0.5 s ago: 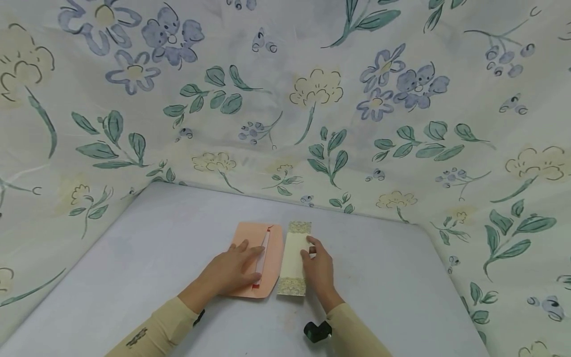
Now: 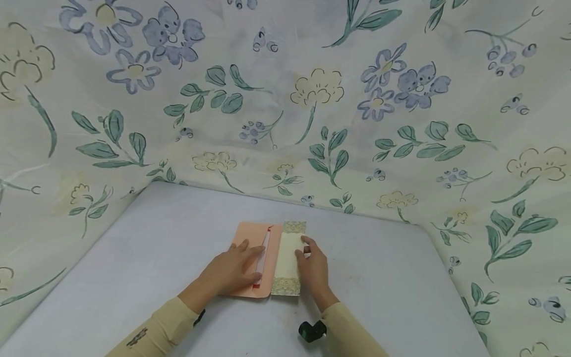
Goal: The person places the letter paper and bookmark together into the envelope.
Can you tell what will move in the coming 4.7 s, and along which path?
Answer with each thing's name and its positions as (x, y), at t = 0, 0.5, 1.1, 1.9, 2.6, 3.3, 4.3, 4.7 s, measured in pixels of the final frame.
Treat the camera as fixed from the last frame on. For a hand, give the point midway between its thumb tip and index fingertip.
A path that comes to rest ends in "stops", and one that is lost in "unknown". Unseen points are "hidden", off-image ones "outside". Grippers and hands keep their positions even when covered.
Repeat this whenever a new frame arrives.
folded cream letter paper with patterned ends: (290, 259) (288, 259) (285, 259) (281, 261) (274, 262) (271, 262) (266, 262) (264, 261)
right hand: (286, 242) (285, 242) (281, 242) (277, 246) (270, 246) (268, 248) (261, 246) (258, 245)

